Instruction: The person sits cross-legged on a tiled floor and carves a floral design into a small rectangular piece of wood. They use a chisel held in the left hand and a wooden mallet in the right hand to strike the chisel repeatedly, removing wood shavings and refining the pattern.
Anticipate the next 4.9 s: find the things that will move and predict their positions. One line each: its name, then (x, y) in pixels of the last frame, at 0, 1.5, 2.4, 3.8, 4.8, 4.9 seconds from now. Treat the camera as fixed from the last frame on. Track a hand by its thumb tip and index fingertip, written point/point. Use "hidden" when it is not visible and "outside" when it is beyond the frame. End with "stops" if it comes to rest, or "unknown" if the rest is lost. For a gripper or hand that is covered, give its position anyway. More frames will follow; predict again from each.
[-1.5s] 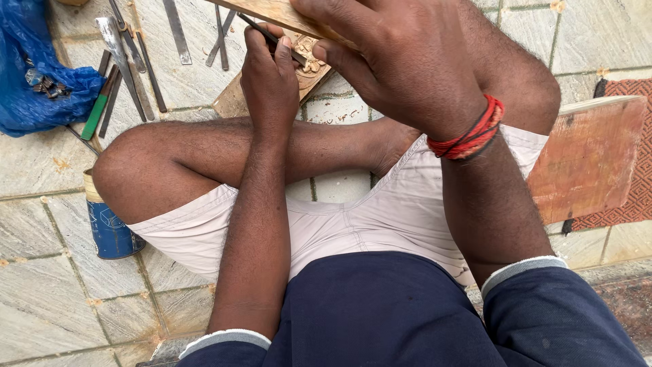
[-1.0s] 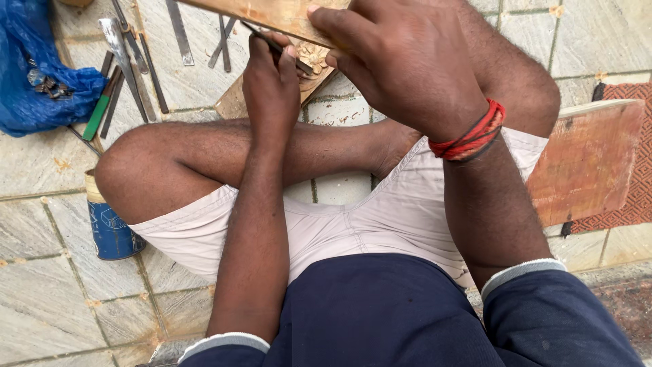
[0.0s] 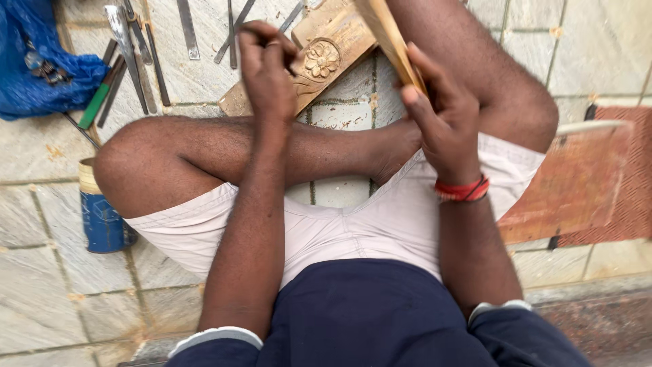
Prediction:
thin dark metal chisel: (267, 46) (358, 60) (359, 70) (357, 68) stops
flat wooden mallet stick: (385, 31) (407, 26) (436, 6) (417, 21) (416, 37) (400, 33)
left hand: (273, 34)/(277, 28) (365, 43)/(369, 57) (379, 58)/(375, 73) (376, 49)/(375, 66) (373, 53)/(372, 72) (375, 53)/(371, 74)
right hand: (404, 90)/(414, 47) (403, 114)/(419, 82) (415, 113)/(428, 82) (402, 114)/(416, 81) (396, 122)/(416, 92) (391, 124)/(410, 92)

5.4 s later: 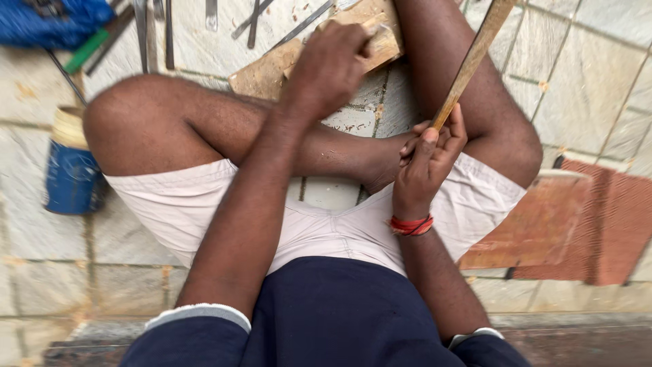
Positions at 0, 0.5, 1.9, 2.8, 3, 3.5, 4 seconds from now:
thin dark metal chisel: (342, 62) (316, 48) (314, 37) (306, 46) (297, 37) (303, 35) (312, 35)
flat wooden mallet stick: (475, 56) (462, 69) (380, 9) (366, 15) (374, 9) (412, 25) (406, 25)
left hand: (359, 55)/(362, 50) (327, 53)/(320, 44) (324, 43)/(314, 33) (316, 46)/(295, 31) (308, 39)/(297, 35) (316, 38)/(306, 33) (325, 40)/(315, 34)
right hand: (433, 132)/(453, 106) (436, 138)/(454, 110) (401, 65)/(407, 38) (405, 76)/(404, 54) (408, 79)/(411, 51) (422, 79)/(437, 46) (416, 79)/(429, 40)

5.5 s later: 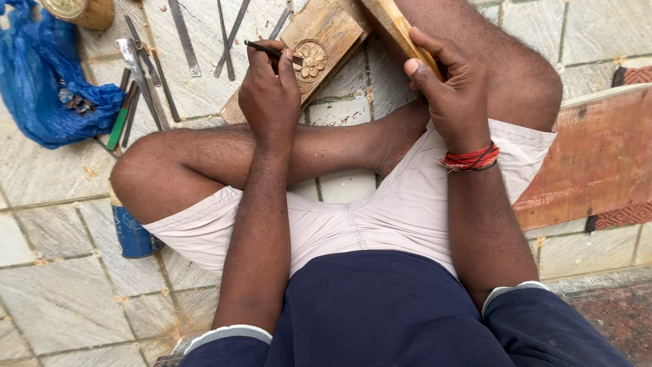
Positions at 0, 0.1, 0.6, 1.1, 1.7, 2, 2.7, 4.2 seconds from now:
thin dark metal chisel: (274, 52) (276, 54) (279, 61) (273, 67) (274, 60) (280, 73) (284, 99) (291, 92)
flat wooden mallet stick: (391, 20) (397, 21) (396, 21) (395, 15) (394, 11) (390, 13) (214, 159) (253, 107)
left hand: (285, 55)/(278, 50) (288, 57)/(280, 53) (290, 59)/(285, 58) (281, 56)/(288, 52) (248, 44)/(267, 39) (285, 70)/(276, 65) (285, 94)/(285, 105) (294, 88)/(293, 90)
right hand: (407, 63)/(413, 32) (412, 63)/(418, 31) (409, 59)/(415, 30) (408, 58)/(414, 29) (404, 52)/(412, 24) (403, 58)/(409, 28) (298, 193)/(288, 157) (307, 161)/(307, 120)

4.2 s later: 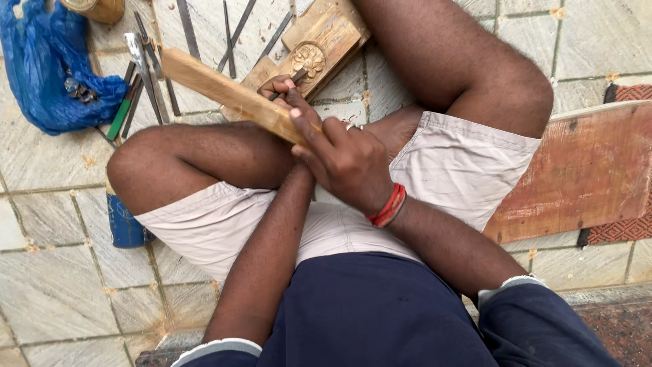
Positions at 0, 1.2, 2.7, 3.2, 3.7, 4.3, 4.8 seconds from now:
thin dark metal chisel: (284, 89) (268, 82) (292, 83) (285, 79) (282, 45) (280, 46) (273, 50)
flat wooden mallet stick: (239, 99) (200, 159) (238, 91) (214, 88) (341, 52) (401, 41) (403, 39)
left hand: (287, 85)/(286, 87) (274, 73)/(268, 78) (292, 82)/(286, 85) (295, 81)/(291, 84) (283, 50)/(268, 38) (295, 47)/(291, 44) (292, 49)/(287, 45)
right hand: (292, 155)/(292, 113) (290, 199)/(288, 148) (298, 154)/(285, 128) (302, 147)/(283, 122) (344, 104)/(356, 66) (395, 73)/(418, 34) (397, 71)/(420, 32)

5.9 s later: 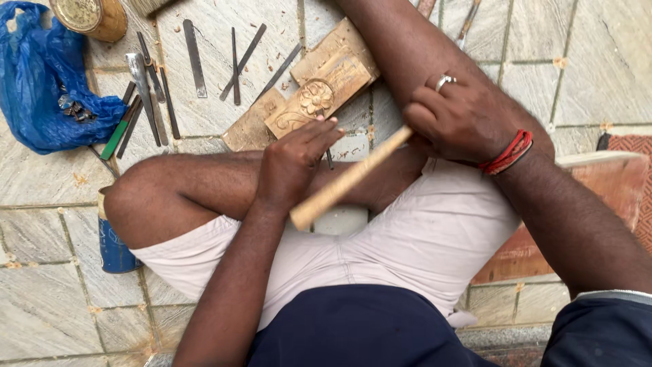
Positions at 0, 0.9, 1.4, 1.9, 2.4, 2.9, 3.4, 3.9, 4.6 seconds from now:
thin dark metal chisel: (326, 144) (327, 138) (327, 138) (252, 74) (324, 63) (308, 70) (332, 78) stops
flat wooden mallet stick: (351, 177) (330, 218) (314, 205) (428, 35) (443, 78) (453, 79) (429, 83) (422, 97) (406, 97)
left hand: (319, 140)/(338, 133) (321, 139)/(338, 129) (329, 145)/(339, 126) (268, 67)/(265, 53) (327, 80)/(341, 74) (312, 87)/(318, 69) (335, 91)/(333, 79) stops
right hand: (413, 125)/(421, 118) (380, 142)/(398, 132) (390, 139)/(397, 136) (410, 102)/(436, 73) (431, 139)/(414, 123) (438, 129)/(420, 115) (429, 134)/(419, 104) (412, 139)/(439, 100) (398, 123)/(417, 79)

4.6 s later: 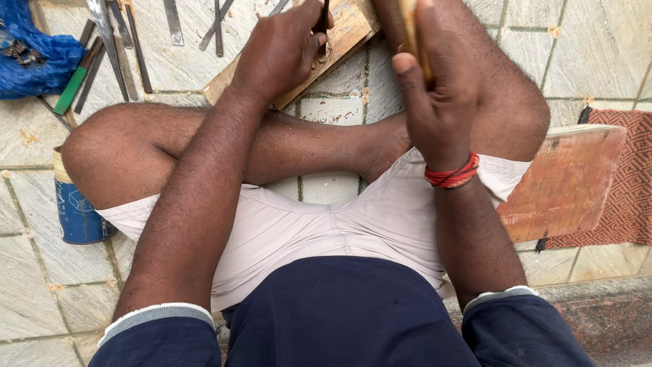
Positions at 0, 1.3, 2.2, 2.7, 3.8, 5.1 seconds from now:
thin dark metal chisel: (325, 17) (325, 22) (330, 19) (331, 20) (348, 15) (285, 80)
flat wooden mallet stick: (412, 22) (423, 22) (420, 22) (419, 21) (394, 17) (212, 131)
left hand: (327, 38)/(325, 24) (325, 41)/(319, 22) (329, 42)/(324, 27) (329, 40)/(326, 27) (323, 42)/(327, 35) (305, 76)/(297, 80)
right hand: (400, 55)/outside (410, 52)/(437, 4) (403, 55)/(437, 0) (398, 47)/outside (397, 65)/(414, 14) (303, 205)/(292, 160)

